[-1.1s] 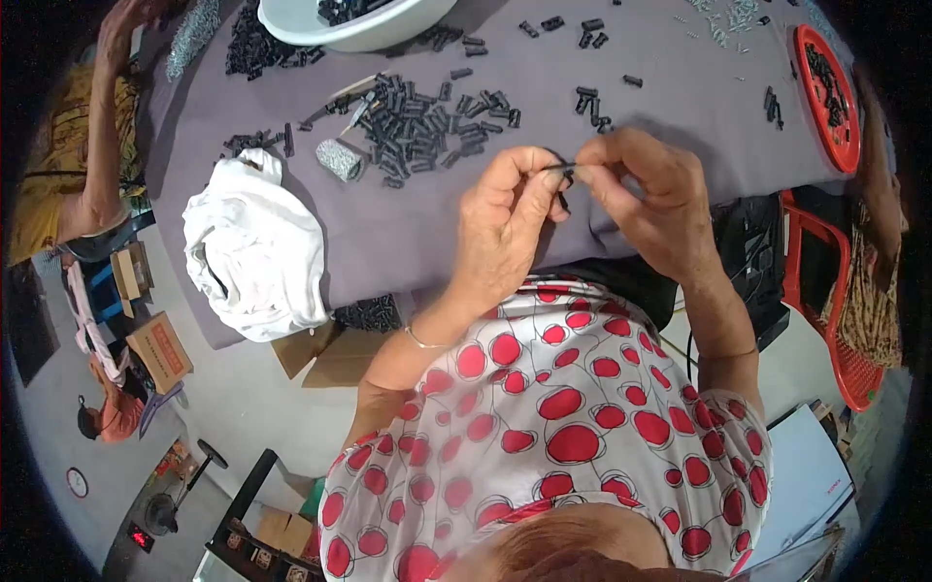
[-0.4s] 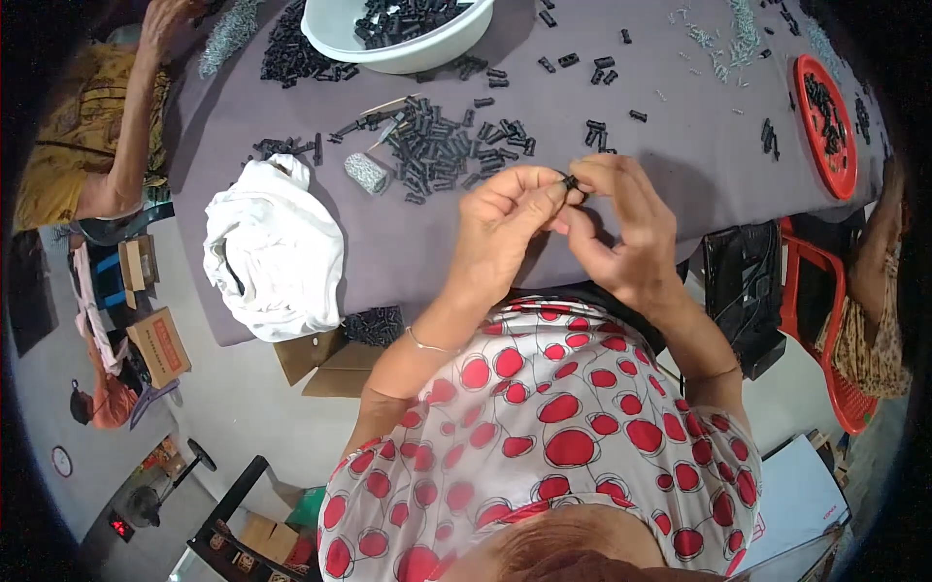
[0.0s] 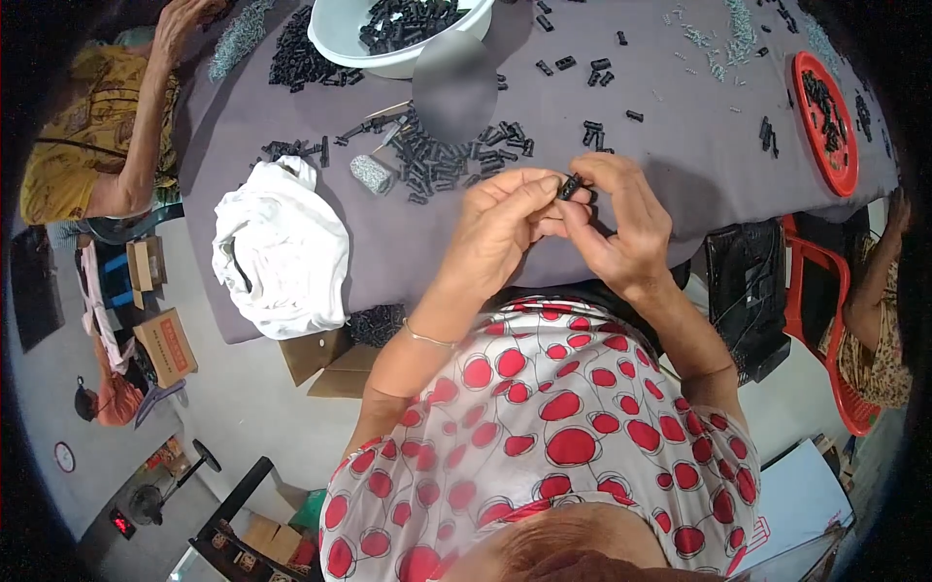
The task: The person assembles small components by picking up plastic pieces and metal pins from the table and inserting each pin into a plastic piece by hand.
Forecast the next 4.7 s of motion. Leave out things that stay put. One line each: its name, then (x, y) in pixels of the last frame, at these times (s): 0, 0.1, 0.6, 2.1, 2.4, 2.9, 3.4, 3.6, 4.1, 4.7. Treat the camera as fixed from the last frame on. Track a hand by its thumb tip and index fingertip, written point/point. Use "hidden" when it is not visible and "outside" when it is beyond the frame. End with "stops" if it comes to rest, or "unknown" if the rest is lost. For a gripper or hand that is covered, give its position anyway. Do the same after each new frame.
black plastic piece with pin: (569, 186) (574, 187) (573, 187) (585, 208) (580, 216) (584, 203) (591, 206) (548, 157) hidden hidden
small black plastic sleeve: (565, 61) (565, 61) (565, 61) (565, 61) (565, 61) (565, 61) (565, 61) (565, 61) (565, 61) (558, 91)
small bunch of black plastic pieces: (600, 73) (600, 73) (600, 73) (600, 73) (600, 73) (601, 74) (604, 95) (597, 102) stops
left hand: (546, 180)/(566, 180) (553, 181)/(571, 181) (560, 191)/(567, 192) (554, 194)/(566, 198) (565, 201)/(573, 209) (571, 205)/(575, 206) (577, 213)/(578, 208) (526, 168)/(527, 152) (404, 37)/(384, 14) (576, 208)/(579, 192)
right hand: (573, 199)/(581, 166) (574, 202)/(582, 170) (570, 211)/(582, 168) (571, 215)/(590, 199) (570, 217)/(585, 203) (611, 102)/(609, 58) (584, 163)/(575, 116) (603, 169)/(596, 138) (671, 117)/(675, 104) (567, 108)/(568, 92)

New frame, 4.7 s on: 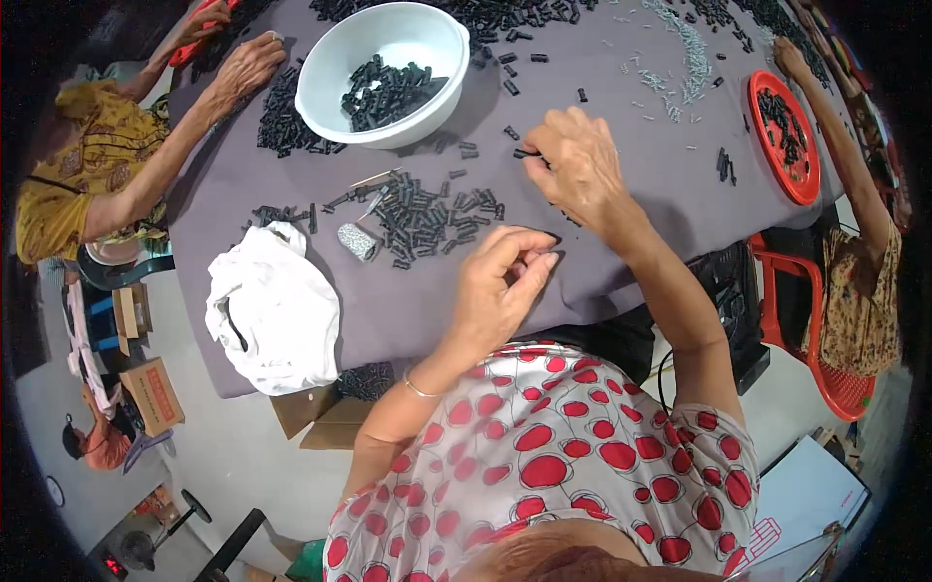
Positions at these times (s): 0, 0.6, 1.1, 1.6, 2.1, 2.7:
small black plastic sleeve: (524, 153) (551, 233) (566, 259) (533, 247) (535, 243) (530, 248)
left hand: (545, 261)/(548, 246) (538, 248)/(536, 225) (532, 255)/(550, 249) (522, 254)/(525, 241) (525, 256)/(529, 239) (519, 261)/(520, 243)
right hand: (533, 166)/(534, 151) (565, 244)/(569, 226) (574, 265)/(571, 245) (624, 157)/(624, 151) (628, 151)/(631, 141) (636, 133)/(639, 128)

